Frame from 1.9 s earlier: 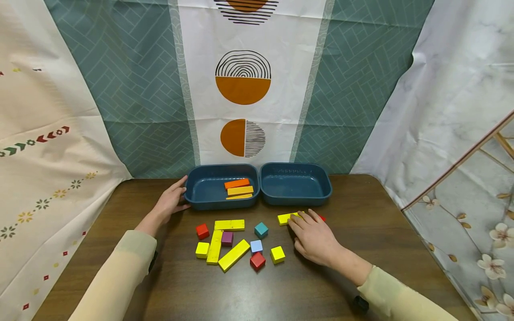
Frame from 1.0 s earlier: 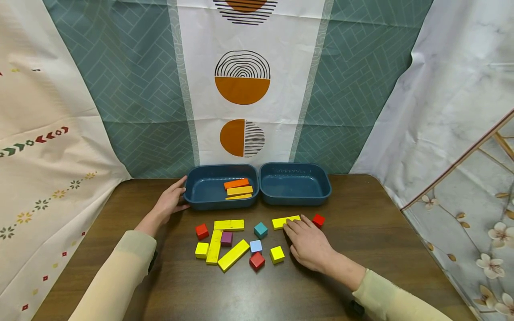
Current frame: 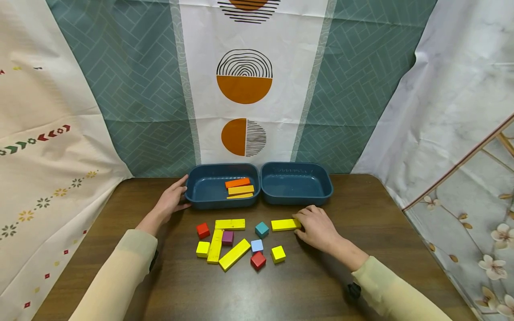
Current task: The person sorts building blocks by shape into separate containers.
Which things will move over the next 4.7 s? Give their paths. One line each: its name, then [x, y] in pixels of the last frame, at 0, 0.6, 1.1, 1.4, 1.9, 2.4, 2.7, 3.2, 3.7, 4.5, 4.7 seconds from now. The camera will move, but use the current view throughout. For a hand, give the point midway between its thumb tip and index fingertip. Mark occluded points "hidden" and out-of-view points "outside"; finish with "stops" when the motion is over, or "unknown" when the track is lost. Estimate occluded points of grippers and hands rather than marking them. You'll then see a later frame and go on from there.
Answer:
long yellow block: [285, 225] [285, 225] [286, 224] [287, 221] [286, 211] [283, 198] [279, 192] [272, 183] [265, 178] [254, 175] [250, 175]
right hand: [292, 225] [294, 229] [294, 228] [295, 225] [295, 216] [291, 203] [287, 197] [280, 188] [273, 183] [261, 178] [257, 177]

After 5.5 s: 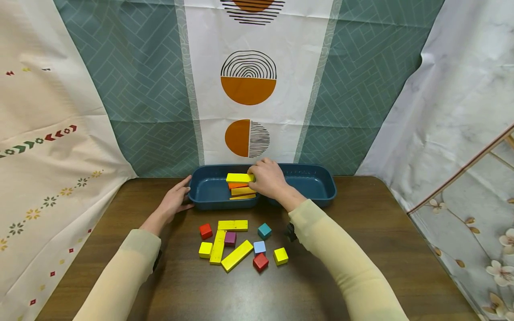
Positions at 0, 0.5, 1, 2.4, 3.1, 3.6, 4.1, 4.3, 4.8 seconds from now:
long yellow block: [240, 177] [231, 191] [219, 195] stops
right hand: [246, 179] [239, 178] [239, 177] [239, 212] [238, 235] [238, 251] [239, 251] stops

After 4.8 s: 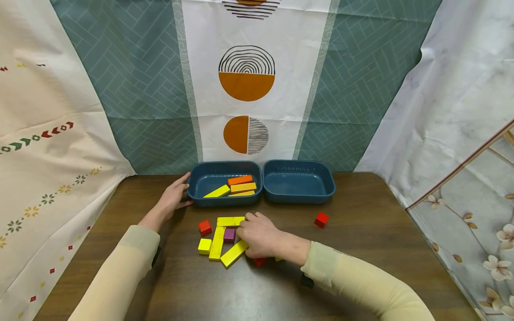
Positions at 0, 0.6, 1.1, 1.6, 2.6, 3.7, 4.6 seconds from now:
long yellow block: [235, 252] [235, 253] [236, 249] [238, 242] [241, 204] [240, 168] [231, 169]
right hand: [241, 246] [240, 244] [242, 243] [244, 237] [250, 200] [249, 171] [242, 174]

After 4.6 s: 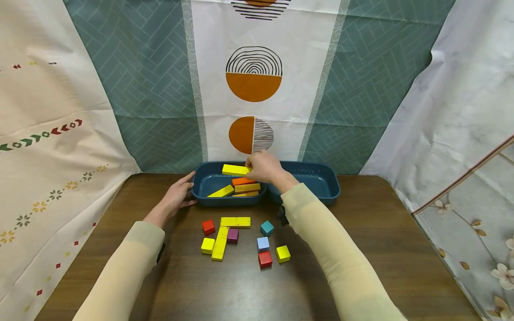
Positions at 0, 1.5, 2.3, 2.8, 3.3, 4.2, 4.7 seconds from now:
long yellow block: [236, 169] [232, 183] stops
right hand: [247, 174] [234, 173] [234, 187] [234, 205] [240, 220] [246, 224] [246, 223]

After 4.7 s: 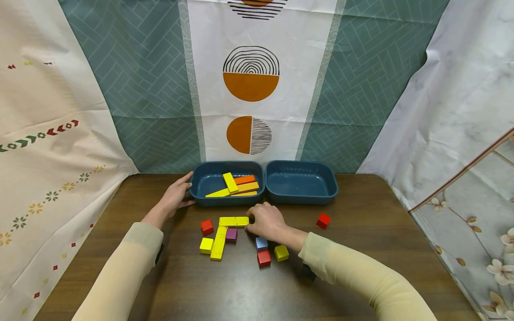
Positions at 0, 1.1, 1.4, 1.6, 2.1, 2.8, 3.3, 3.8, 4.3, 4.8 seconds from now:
long yellow block: [234, 221] [235, 221] [235, 218] [236, 215] [235, 208] [243, 187] [246, 175] [245, 170] stops
right hand: [244, 222] [244, 222] [245, 221] [245, 218] [246, 210] [253, 190] [256, 178] [255, 172] stops

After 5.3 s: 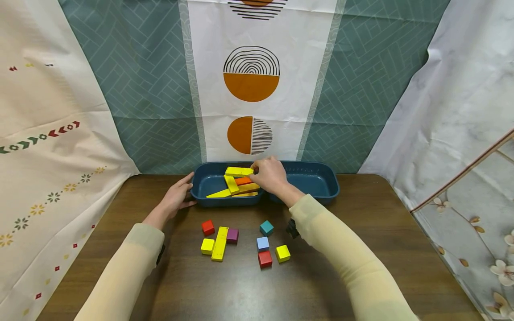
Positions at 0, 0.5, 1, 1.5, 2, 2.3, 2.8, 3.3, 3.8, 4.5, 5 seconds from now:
long yellow block: [239, 171] [245, 187] stops
right hand: [248, 173] [247, 171] [242, 175] [234, 190] [226, 209] [223, 221] [220, 238] [220, 245] [221, 249] [220, 244] [221, 236]

